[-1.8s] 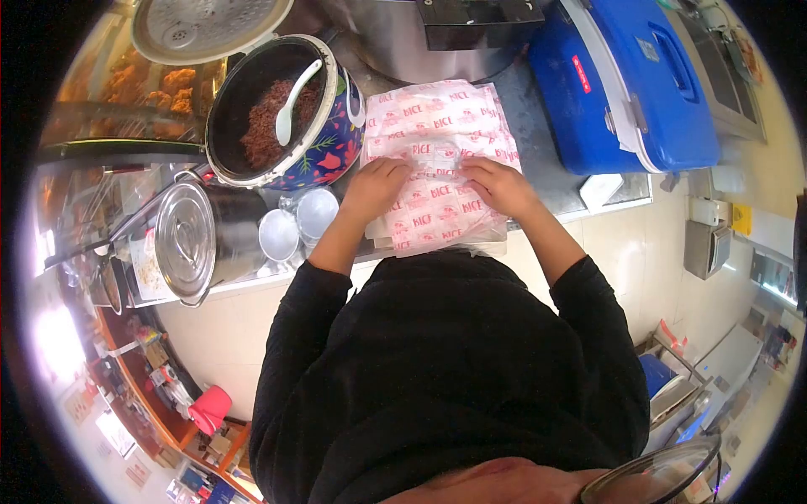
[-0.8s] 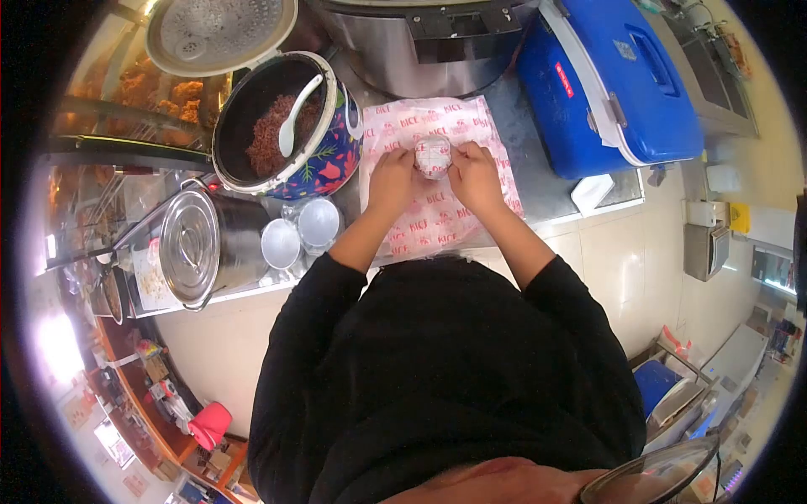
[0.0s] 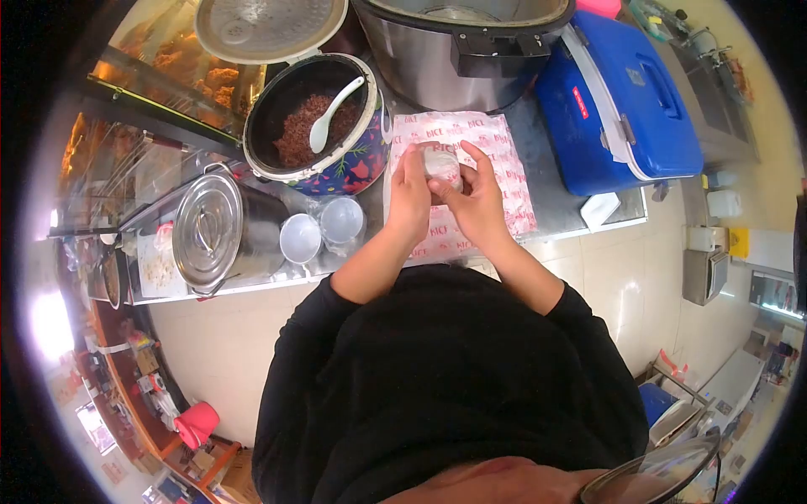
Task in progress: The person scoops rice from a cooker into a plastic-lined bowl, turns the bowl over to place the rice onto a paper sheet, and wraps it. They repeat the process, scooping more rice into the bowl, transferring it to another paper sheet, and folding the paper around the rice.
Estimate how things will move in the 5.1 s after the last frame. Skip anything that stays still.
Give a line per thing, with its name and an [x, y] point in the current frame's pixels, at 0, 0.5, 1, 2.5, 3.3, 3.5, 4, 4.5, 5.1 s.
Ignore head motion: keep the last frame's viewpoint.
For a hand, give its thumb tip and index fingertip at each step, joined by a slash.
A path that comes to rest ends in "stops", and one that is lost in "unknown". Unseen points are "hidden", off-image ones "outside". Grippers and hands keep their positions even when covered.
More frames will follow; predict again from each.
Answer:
rice ball wrapped in pink-printed paper: [440, 168] [667, 108] hidden [660, 112] stops
plastic-lined white bowl: [342, 220] [342, 220] [342, 220] [317, 227] [272, 140] [265, 158] [238, 206] [238, 201] [228, 184]
white rice paddle: [328, 118] [328, 118] [328, 118] [327, 137] [251, 107] [263, 103] [309, 115] [299, 113] [320, 121]
round portion of red rice: hidden hidden hidden hidden [246, 123] [255, 147] [229, 202] [231, 198] [222, 180]
left hand: [413, 146]/[437, 148] [340, 207]/[341, 187] [329, 226]/[304, 218] [290, 209]/[272, 183] [224, 146]/[250, 126] [223, 168]/[242, 148] [191, 226]/[221, 188] [193, 218]/[224, 182] [188, 200]/[210, 176]
right hand: [433, 182]/[459, 146] [669, 101]/[681, 97] [631, 31]/[623, 13] [332, 136]/[324, 144] [262, 95]/[247, 99] [270, 97]/[258, 104] [324, 112]/[330, 113] [315, 109]/[319, 109] [324, 117]/[314, 125]

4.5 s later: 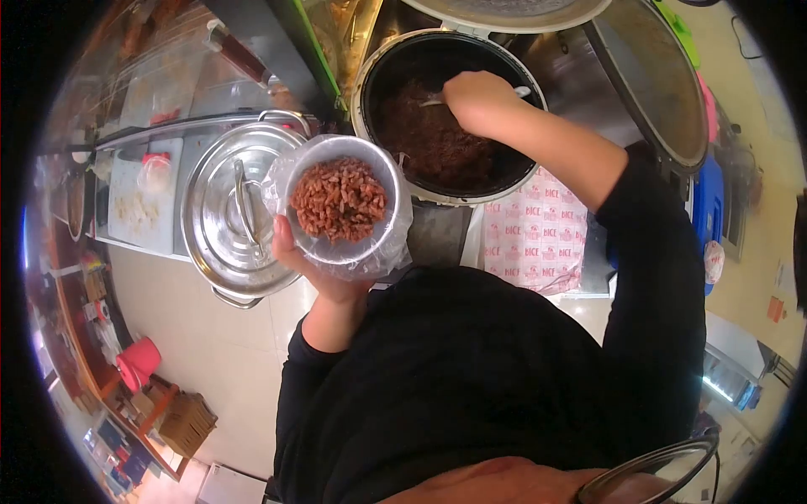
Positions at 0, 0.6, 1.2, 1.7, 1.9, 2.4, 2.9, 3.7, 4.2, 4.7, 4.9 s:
plastic-lined white bowl: [340, 202] [337, 174] [438, 149] [350, 168] [354, 166] [352, 163] [439, 141] [436, 132] [457, 190] [554, 236] [553, 249]
white rice paddle: [438, 98] [476, 133] [450, 128] [405, 98] [426, 121] [482, 135] [466, 133] [454, 123] [495, 121] stops
round portion of red rice: [338, 199] [335, 169] [442, 152] [351, 162] [355, 162] [354, 159] [443, 139] [435, 133] [461, 190] [567, 249] [565, 251]
left hand: [266, 219]/[316, 160] [266, 188]/[303, 148] [374, 130]/[415, 104] [282, 181]/[317, 142] [281, 181]/[322, 141] [284, 177]/[315, 135] [398, 123]/[397, 101] [375, 109]/[424, 89] [381, 160]/[446, 136] [575, 237]/[561, 216] [549, 265]/[569, 244]
right hand: [463, 108]/[463, 106] [486, 133]/[458, 129] [505, 153]/[458, 122] [422, 101]/[417, 97] [461, 127]/[452, 123] [504, 132]/[471, 129] [510, 192]/[484, 135] [498, 132]/[456, 117] [559, 173]/[562, 162] [552, 296]/[549, 278] [555, 298]/[551, 281]

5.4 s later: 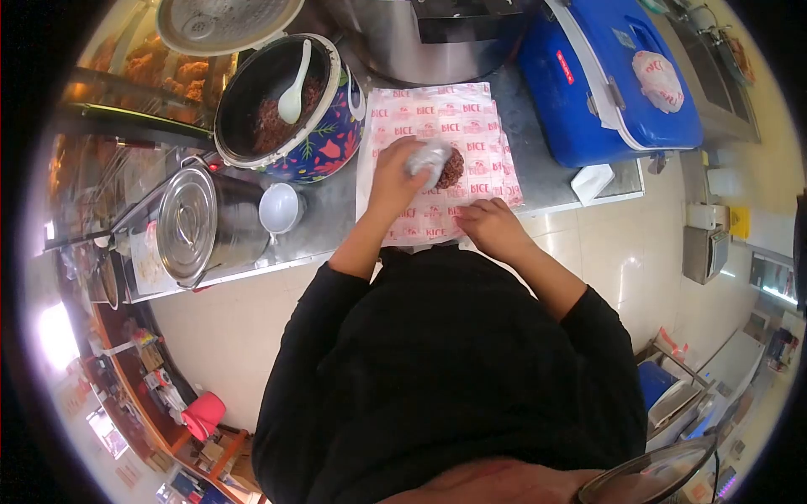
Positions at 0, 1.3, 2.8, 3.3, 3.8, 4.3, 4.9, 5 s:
plastic-lined white bowl: [427, 163] [319, 200] stops
left hand: [425, 168]/[420, 144] [420, 208]/[419, 203] [395, 193]/[395, 187] [401, 206]/[401, 190] [406, 196]/[404, 190] [400, 174]/[399, 174] [440, 180]/[449, 168] [441, 181]/[453, 166]
right hand: [470, 231]/[461, 221] [461, 208]/[459, 197] [490, 174]/[488, 178] [471, 206]/[471, 195] [478, 189]/[478, 183] [480, 151]/[485, 148] [474, 146]/[483, 146] [477, 139]/[481, 139]

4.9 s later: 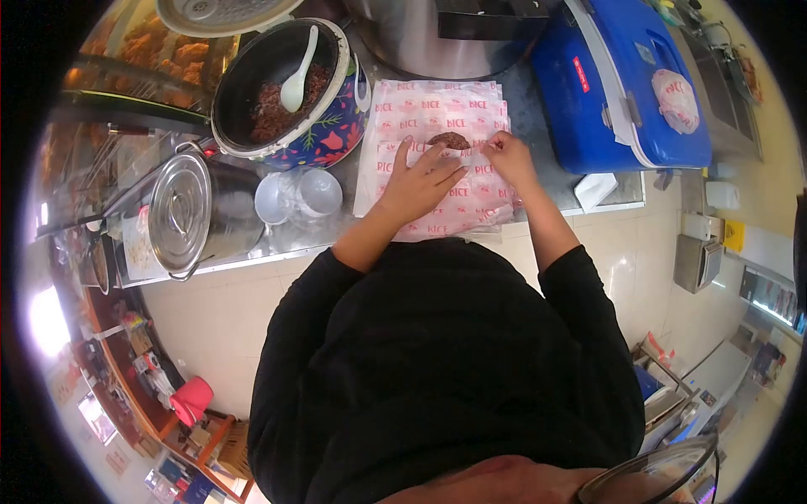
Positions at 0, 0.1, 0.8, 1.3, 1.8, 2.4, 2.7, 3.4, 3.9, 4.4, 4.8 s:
pink-printed rice wrapping paper: [444, 136] [445, 132] [452, 130] [451, 126] [452, 124] [451, 132] [444, 136] [448, 142] [452, 133] [455, 135] [458, 148]
left hand: [444, 180]/[455, 168] [445, 180]/[459, 166] [456, 147]/[439, 98] [456, 143]/[413, 89] [455, 147]/[443, 84] [432, 132]/[431, 110] [410, 186]/[410, 167] [408, 146]/[404, 147] [446, 174]/[461, 161] [450, 146]/[437, 95] [428, 166]/[437, 152]
right hand: [481, 146]/[490, 146] [484, 139]/[488, 138] [463, 100]/[475, 78] [472, 104]/[463, 94] [475, 121]/[467, 107] [482, 109]/[485, 87] [495, 192]/[489, 164] [495, 145]/[498, 149] [485, 100]/[505, 83] [488, 117]/[482, 111] [507, 170]/[489, 165]

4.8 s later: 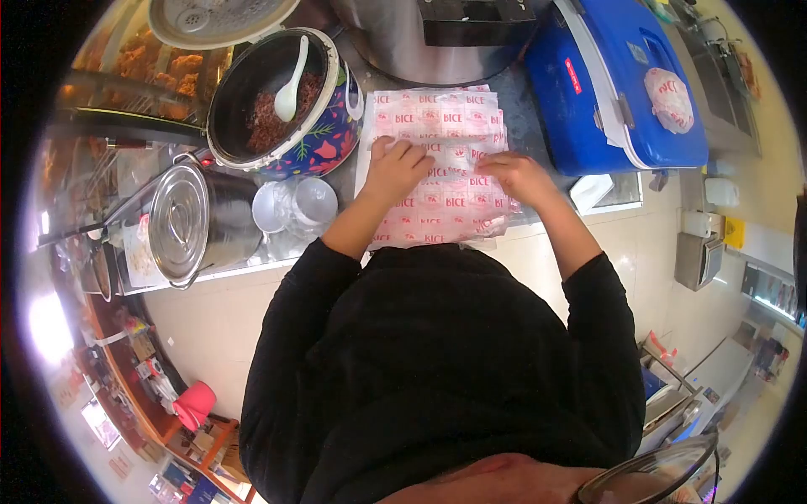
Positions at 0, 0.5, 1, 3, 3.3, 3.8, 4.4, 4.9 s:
plastic-lined white bowl: [313, 202] [313, 202] [313, 202] [311, 201] [315, 222] [252, 223] [261, 201] [261, 201]
white rice paddle: [293, 84] [293, 84] [293, 84] [293, 84] [293, 84] [277, 68] [275, 82] [266, 110]
pink-printed rice wrapping paper: [451, 154] [447, 157] [446, 150] [696, 117] [688, 112] stops
left hand: [421, 173]/[430, 158] [410, 178]/[415, 168] [417, 161]/[416, 151] [315, 213]/[308, 237] [301, 229]/[306, 233] [232, 236]/[254, 201] [257, 223]/[253, 175] [254, 223]/[254, 179]
right hand: [500, 174]/[482, 170] [484, 170]/[476, 163] [474, 149]/[475, 137] [701, 109]/[714, 101] [307, 73]/[288, 65] [287, 62]/[280, 54] [285, 89]/[291, 88] [271, 99]/[274, 99]

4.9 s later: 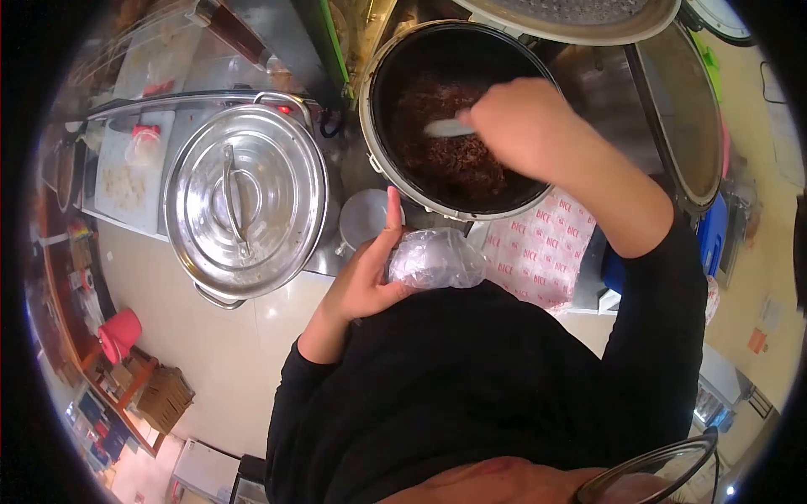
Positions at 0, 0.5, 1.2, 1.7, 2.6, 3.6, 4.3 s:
plastic-lined white bowl: [432, 260] [439, 259] [401, 180] [412, 147] [354, 162] [347, 146] [346, 151]
white rice paddle: [459, 127] [459, 150] [536, 102] [539, 104] [471, 156] [502, 118] [474, 105]
left hand: [415, 283]/[401, 204] [423, 277]/[406, 197] [325, 202]/[367, 156] [341, 153]/[383, 123] [283, 191]/[319, 144] [281, 188]/[301, 133] [283, 187]/[317, 136]
right hand: [489, 130]/[480, 123] [477, 146]/[454, 141] [564, 108]/[532, 91] [579, 123]/[553, 94] [494, 149]/[471, 143] [524, 117]/[524, 119] [497, 114]/[477, 106]

